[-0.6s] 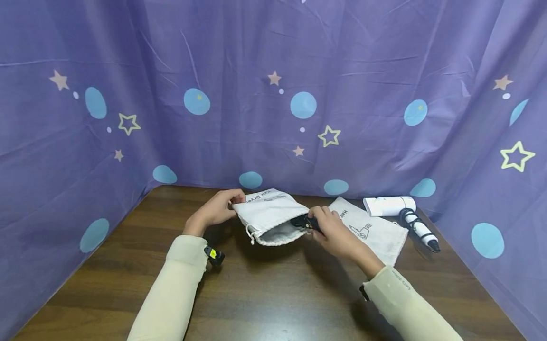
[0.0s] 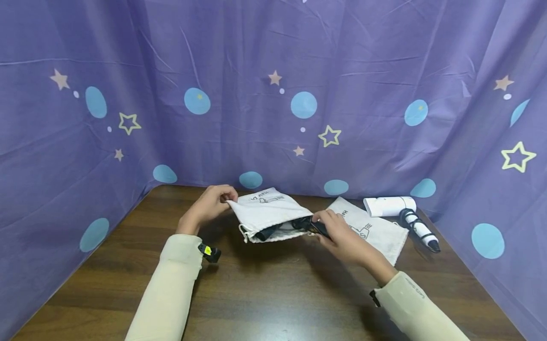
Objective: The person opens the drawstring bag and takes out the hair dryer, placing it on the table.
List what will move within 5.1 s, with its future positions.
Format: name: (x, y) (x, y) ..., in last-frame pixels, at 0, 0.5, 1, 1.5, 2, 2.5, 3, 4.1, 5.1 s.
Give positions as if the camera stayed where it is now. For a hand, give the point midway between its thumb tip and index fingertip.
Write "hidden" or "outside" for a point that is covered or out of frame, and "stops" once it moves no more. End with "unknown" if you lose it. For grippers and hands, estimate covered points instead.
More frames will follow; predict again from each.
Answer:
white drawstring bag: (269, 212) (268, 216) (266, 230) (265, 233) (255, 233) (256, 234) (251, 234) (249, 221) (243, 222)
dark teal hair dryer: (291, 224) (289, 230) (290, 236) (293, 237) (288, 230) (289, 230) (293, 227) (297, 222) (300, 219)
left hand: (227, 204) (221, 210) (267, 199) (264, 206) (251, 206) (258, 208) (258, 206) (249, 249) (234, 248)
right hand: (308, 228) (310, 233) (305, 237) (306, 240) (307, 240) (309, 241) (317, 241) (320, 235) (330, 235)

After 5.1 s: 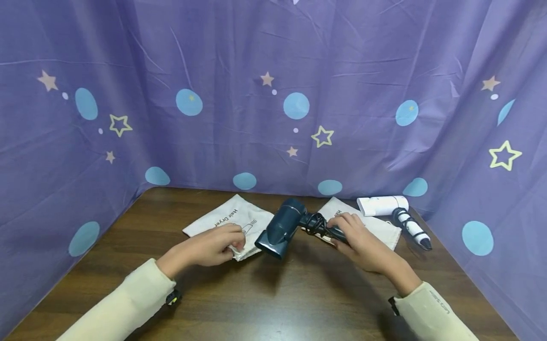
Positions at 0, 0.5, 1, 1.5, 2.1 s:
white drawstring bag: (236, 224) (235, 229) (235, 233) stops
dark teal hair dryer: (293, 220) (291, 205) (283, 197) (276, 199) (273, 200)
left hand: (228, 249) (227, 261) (228, 268) (230, 267) (231, 272)
right hand: (323, 234) (320, 222) (304, 212) (291, 210) (286, 212)

